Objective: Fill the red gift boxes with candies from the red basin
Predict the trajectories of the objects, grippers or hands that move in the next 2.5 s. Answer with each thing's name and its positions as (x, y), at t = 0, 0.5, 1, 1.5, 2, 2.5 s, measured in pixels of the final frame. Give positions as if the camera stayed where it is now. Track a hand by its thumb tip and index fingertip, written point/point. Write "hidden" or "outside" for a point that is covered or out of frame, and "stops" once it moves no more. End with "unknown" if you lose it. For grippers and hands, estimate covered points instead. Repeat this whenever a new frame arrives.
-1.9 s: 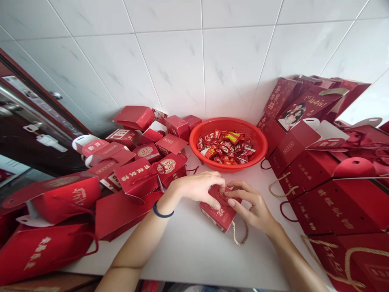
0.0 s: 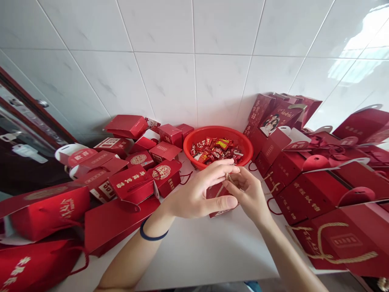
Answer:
red gift box with gold rope handles: (220, 199) (265, 207) outside (360, 122) (363, 120) (356, 122)
left hand: (237, 202)/(242, 171) (236, 192)/(241, 177) (241, 197)/(241, 198) (234, 192)/(234, 194) (233, 193)/(233, 195) (231, 194)/(233, 197)
right hand: (223, 180)/(225, 173) (294, 179)/(283, 177) outside outside/(388, 83) outside/(383, 84) (385, 87)/(377, 89)

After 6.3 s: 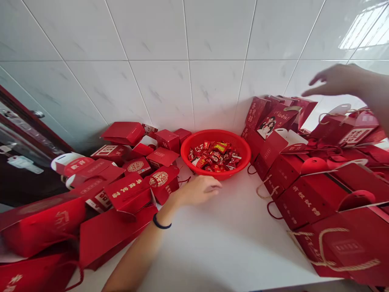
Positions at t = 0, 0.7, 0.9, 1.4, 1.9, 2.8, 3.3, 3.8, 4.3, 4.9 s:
red gift box with red cord handles: (129, 195) (146, 191) (165, 194) (208, 198) (209, 201) (217, 202) stops
handful of red-wrapped candies: hidden hidden hidden hidden hidden hidden hidden (228, 148) (235, 144) (237, 145)
left hand: (217, 191)/(222, 189) (181, 187)/(176, 163) (182, 197)/(190, 166) (205, 194)/(213, 184) (196, 206)/(202, 183) (202, 189)/(202, 178) (213, 165)/(219, 160) (219, 153)/(219, 154) (224, 170)/(229, 169) (210, 158)/(217, 158)
right hand: (297, 77)/(307, 92) (195, 163)/(193, 162) (203, 173)/(200, 170) (215, 185)/(225, 185) (223, 183)/(224, 181) (224, 176)/(222, 169) (225, 143)/(226, 144) (223, 145)/(226, 144) (234, 136)/(237, 140) (237, 136)/(238, 139)

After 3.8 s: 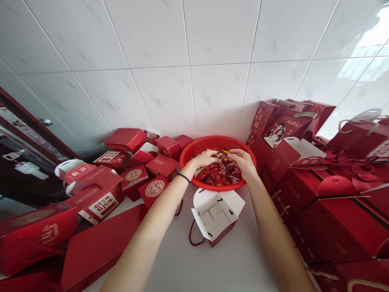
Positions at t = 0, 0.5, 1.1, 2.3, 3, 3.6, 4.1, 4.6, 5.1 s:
handful of red-wrapped candies: (232, 158) (239, 153) (241, 154) (241, 153) (246, 152) (247, 153) (246, 153) (243, 154) (242, 154)
left hand: (222, 162)/(222, 163) (227, 182)/(232, 181) (212, 167)/(220, 167) (213, 158)/(218, 156) (223, 167)/(227, 166) (228, 173)/(228, 173) (232, 181)/(233, 175) (232, 183)/(237, 177) (228, 183)/(237, 177)
right hand: (226, 154)/(229, 153) (238, 145)/(242, 150) (242, 145)/(243, 148) (246, 144)/(242, 145) (252, 147)/(247, 143) (254, 148)/(246, 142) (252, 148)/(246, 144) (243, 147)/(245, 146) (240, 146)/(245, 147)

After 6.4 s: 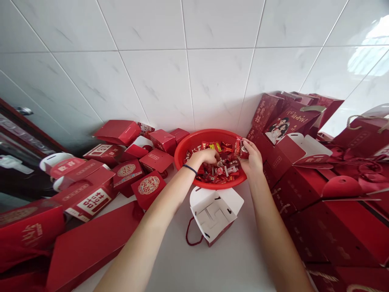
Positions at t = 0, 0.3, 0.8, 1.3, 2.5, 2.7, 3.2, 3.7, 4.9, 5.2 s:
left hand: (215, 168)/(220, 166) (217, 171)/(221, 171) (208, 159)/(208, 156) (216, 163)/(213, 162) (218, 163)/(222, 163) (212, 180)/(217, 184) (201, 158)/(211, 154) (198, 150)/(202, 148) (216, 178)/(214, 172) (219, 171)/(218, 172)

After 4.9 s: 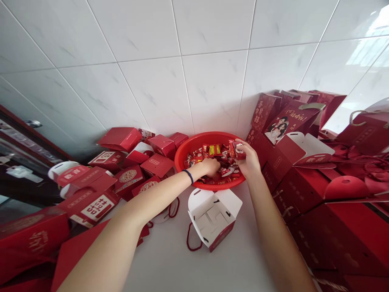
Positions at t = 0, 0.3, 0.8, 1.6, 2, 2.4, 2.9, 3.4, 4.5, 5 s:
red gift box with red cord handles: (213, 221) (213, 221) (213, 221) (212, 223) (211, 225) (212, 227) (216, 234) (218, 228) (219, 227) (213, 224)
handful of red-wrapped candies: (237, 150) (236, 149) (233, 148) (210, 215) (210, 229) (210, 236) (210, 236) hidden hidden hidden
small bunch of red and orange candies: (216, 169) (217, 167) (213, 176) hidden hidden hidden hidden hidden hidden hidden
left hand: (216, 180)/(215, 175) (219, 173)/(218, 175) (222, 171)/(224, 178) (191, 226)/(190, 213) (192, 228)/(191, 215) (190, 231)/(190, 219) (185, 261)/(193, 231) (204, 227)/(211, 194) (216, 235)/(210, 220) (209, 232)/(206, 214)
right hand: (236, 147)/(236, 140) (236, 146)/(236, 140) (235, 144)/(234, 139) (209, 209)/(206, 214) (210, 212)/(200, 214) (216, 198)/(211, 192) (229, 239)/(224, 206) (233, 265)/(221, 219) (220, 237)/(220, 204) (230, 208)/(226, 215)

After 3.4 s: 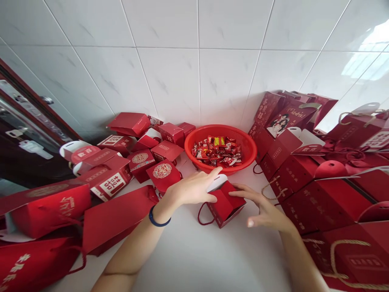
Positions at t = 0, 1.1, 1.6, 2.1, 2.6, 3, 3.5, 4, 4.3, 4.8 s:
red gift box with red cord handles: (225, 202) (225, 203) (220, 200) (220, 200) (221, 200) (230, 194) (233, 197) (337, 185) (383, 109) (351, 124)
left hand: (215, 200)/(219, 175) (225, 206)/(218, 195) (219, 203)/(215, 191) (219, 202)/(216, 191) (219, 195)/(221, 182) (227, 176)/(229, 164) (239, 191)/(240, 165) (249, 199)/(249, 167) (248, 203)/(252, 193) (246, 208)/(250, 205)
right hand: (241, 223)/(228, 194) (228, 208)/(225, 186) (237, 185)/(231, 194) (235, 199)/(242, 202) (241, 187)/(239, 186) (231, 182)/(232, 179) (243, 174)/(243, 179) outside outside (379, 83)/(377, 81)

